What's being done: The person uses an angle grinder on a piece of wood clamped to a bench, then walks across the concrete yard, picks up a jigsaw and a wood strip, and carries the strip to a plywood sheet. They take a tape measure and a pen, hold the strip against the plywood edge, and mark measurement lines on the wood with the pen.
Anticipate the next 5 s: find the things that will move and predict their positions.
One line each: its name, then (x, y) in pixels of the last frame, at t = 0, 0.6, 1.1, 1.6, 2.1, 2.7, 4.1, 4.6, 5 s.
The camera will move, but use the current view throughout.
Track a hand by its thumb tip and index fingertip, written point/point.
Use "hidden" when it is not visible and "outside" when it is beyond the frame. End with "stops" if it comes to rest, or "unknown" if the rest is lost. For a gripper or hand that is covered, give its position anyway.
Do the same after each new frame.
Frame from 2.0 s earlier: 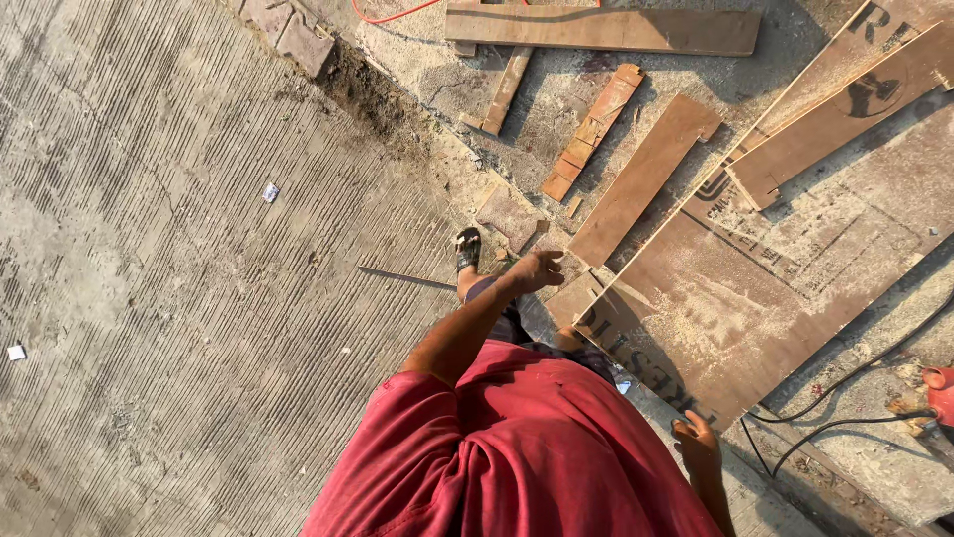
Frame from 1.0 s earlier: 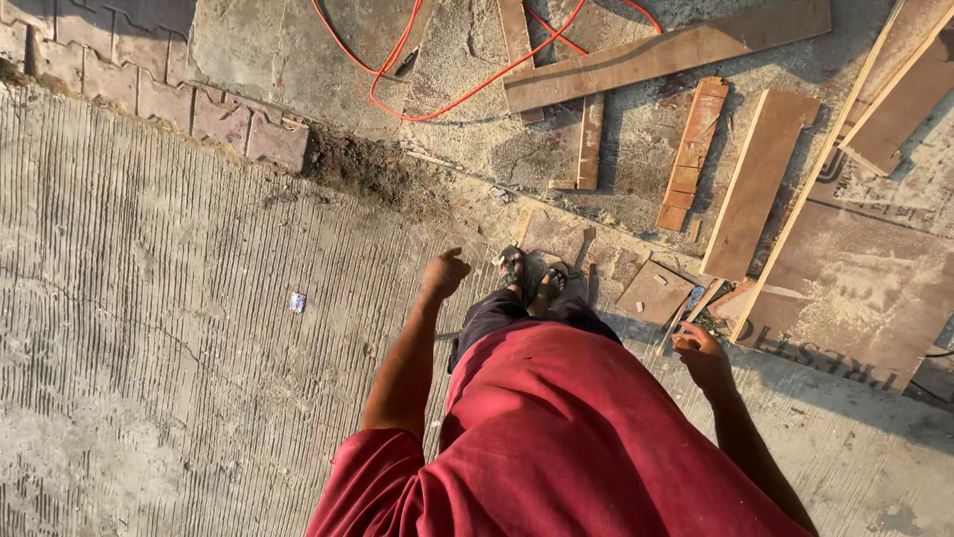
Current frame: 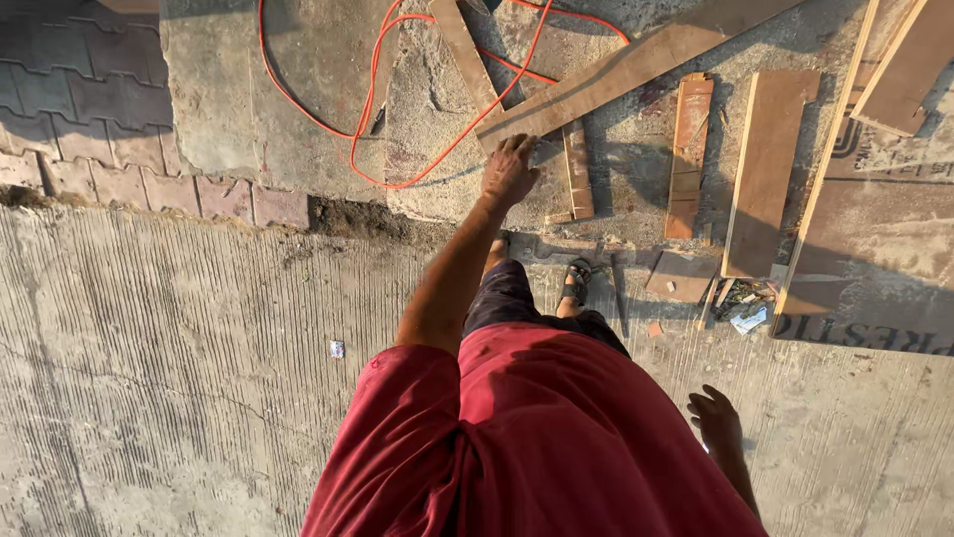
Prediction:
notched plywood strip: (768, 172) (768, 172) (768, 172) (768, 172) (768, 172) (768, 172) (821, 369) (876, 327) (867, 314)
blue and white tape measure: outside outside outside outside (662, 14) (481, 258) (682, 362) (779, 349) (776, 345)
left hand: (544, 174)/(539, 129) (540, 175)/(544, 105) (606, 79)/(611, 52) outside (640, 51)/outside (480, 244)/(491, 248) (678, 334)/(678, 306) (774, 318)/(764, 294) (774, 316)/(756, 288)
right hand: (692, 392)/(697, 379) (604, 411)/(615, 399) (568, 420)/(579, 413) (537, 444)/(548, 442) (567, 416)/(580, 412) (714, 276)/(721, 283) (917, 418)/(910, 386) outside/(944, 320) outside/(940, 308)

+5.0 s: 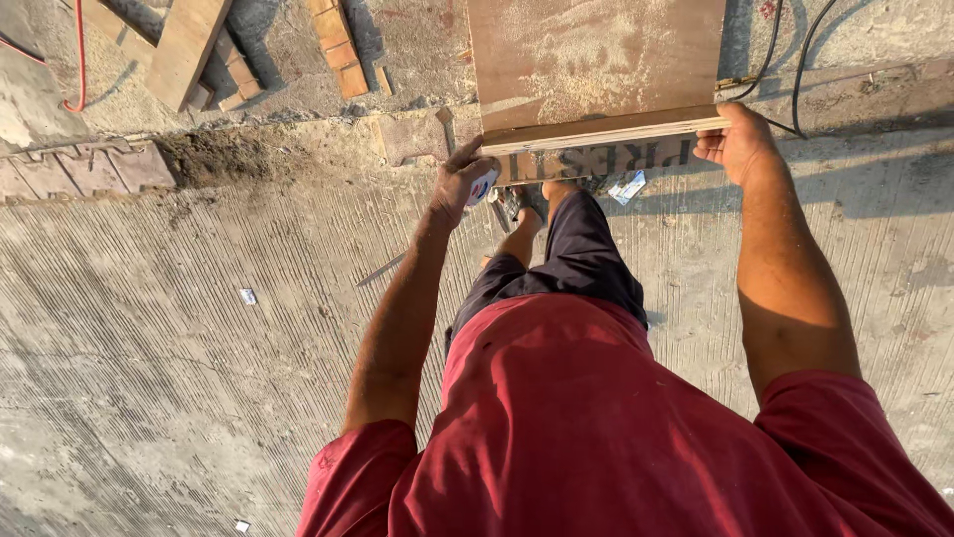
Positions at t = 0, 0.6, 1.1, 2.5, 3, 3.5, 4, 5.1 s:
notched plywood strip: (604, 130) (599, 146) (600, 147) (603, 153) (606, 149) (607, 148) (608, 142) (560, 83)
blue and white tape measure: (481, 186) (487, 196) (481, 205) (475, 220) hidden hidden hidden (481, 192)
left hand: (491, 155)/(487, 129) (492, 161)/(485, 153) (488, 174)/(477, 170) (483, 189)/(473, 186) (488, 186)/(476, 179) (492, 184)/(478, 179) (497, 177)/(481, 171) (477, 146)/(479, 143)
right hand: (714, 89)/(696, 104) (713, 117)/(717, 115) (725, 125)/(717, 128) (707, 178)/(717, 158) (709, 178)/(719, 154) (714, 176)/(723, 152) (716, 161)/(723, 137) (622, 73)/(628, 44)

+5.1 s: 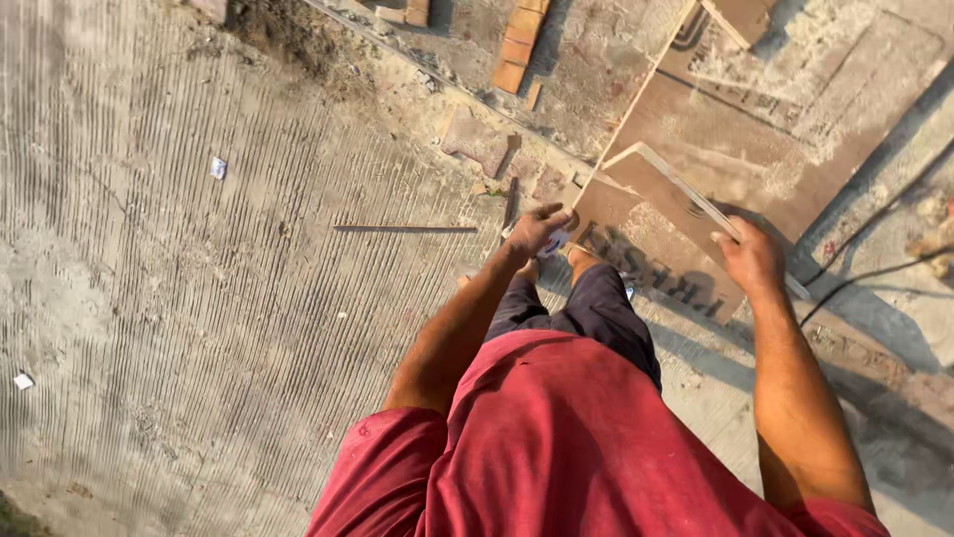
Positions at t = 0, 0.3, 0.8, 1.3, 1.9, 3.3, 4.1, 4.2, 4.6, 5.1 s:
notched plywood strip: (678, 206) (810, 112) (832, 131) stops
blue and white tape measure: (553, 240) (509, 262) (514, 264) (542, 274) (468, 185) (307, 274) (303, 259) (307, 265) (359, 304) (425, 310)
black marker pen: hidden hidden hidden hidden hidden outside outside outside (374, 99) (432, 251)
left hand: (576, 204)/(568, 199) (522, 222)/(527, 234) (501, 222)/(536, 240) (342, 348)/(334, 346) (297, 163)/(298, 150) outside outside outside (362, 120)/(365, 125) (421, 286)/(427, 288)
right hand: (712, 226)/(728, 209) (761, 150)/(784, 121) (512, 287)/(514, 245) (524, 286)/(537, 261) (444, 182)/(464, 163) (303, 257)/(322, 263) (287, 247)/(311, 255) (298, 254)/(315, 261) (367, 308)/(367, 294) (413, 317)/(454, 305)

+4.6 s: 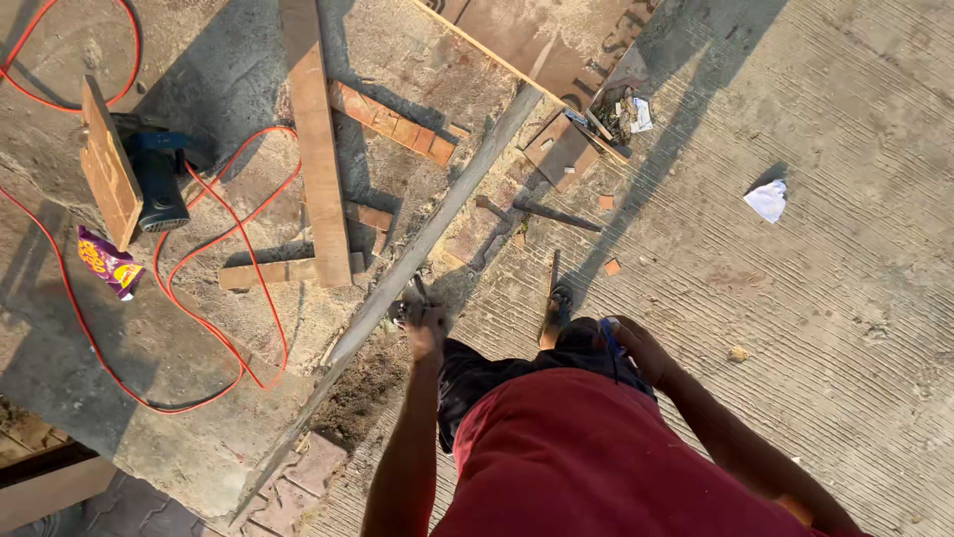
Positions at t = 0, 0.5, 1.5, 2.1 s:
blue and white tape measure: (610, 337) (622, 249) (568, 127) (598, 94)
black marker pen: (420, 291) (562, 241) (516, 174) (580, 153)
left hand: (436, 305)/(441, 305) (597, 253)/(599, 254) (551, 151)/(550, 150) (600, 120)/(596, 125)
right hand: (614, 325)/(599, 331) (629, 258)/(620, 222) (596, 128)/(539, 125) (611, 103)/(579, 103)

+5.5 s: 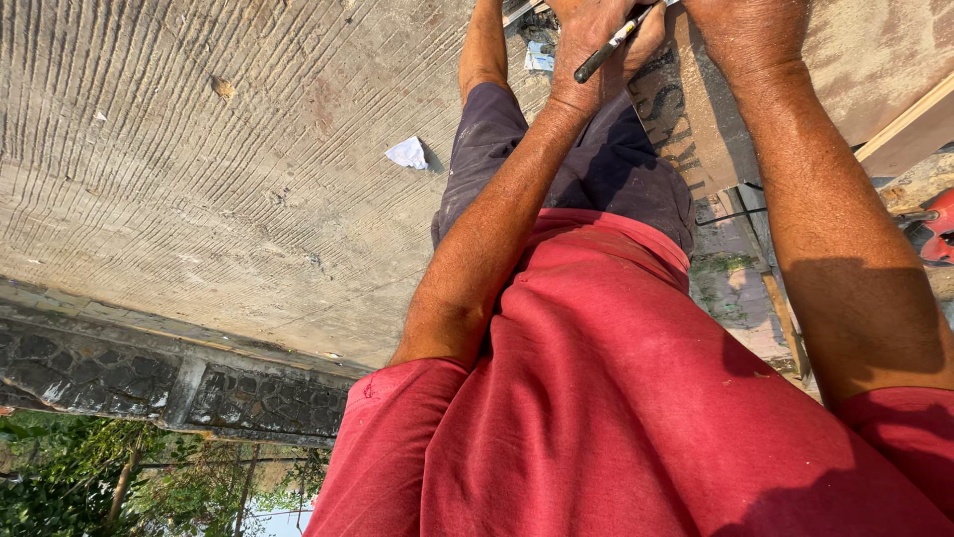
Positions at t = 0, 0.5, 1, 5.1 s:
black marker pen: (611, 45) (606, 39) (551, 23) (623, 162)
left hand: (641, 19)/outside (648, 15)/outside outside (661, 146)/(653, 133)

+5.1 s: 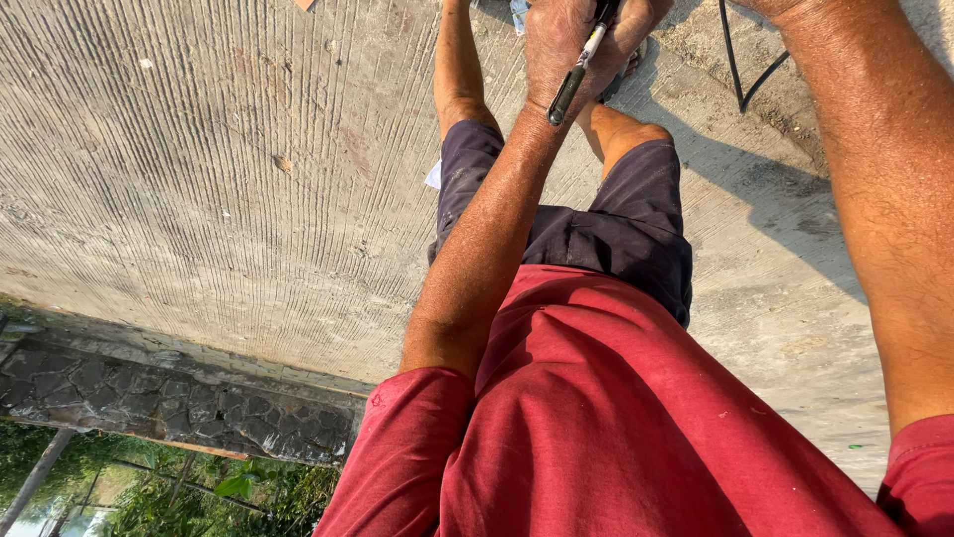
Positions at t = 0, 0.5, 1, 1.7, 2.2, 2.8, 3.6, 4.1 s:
black marker pen: (581, 63) (582, 61) (503, 81) (356, 81) (287, 8) outside outside outside
left hand: (632, 12)/outside (625, 9)/outside (565, 4)/outside (399, 43)/(395, 40) outside outside outside outside

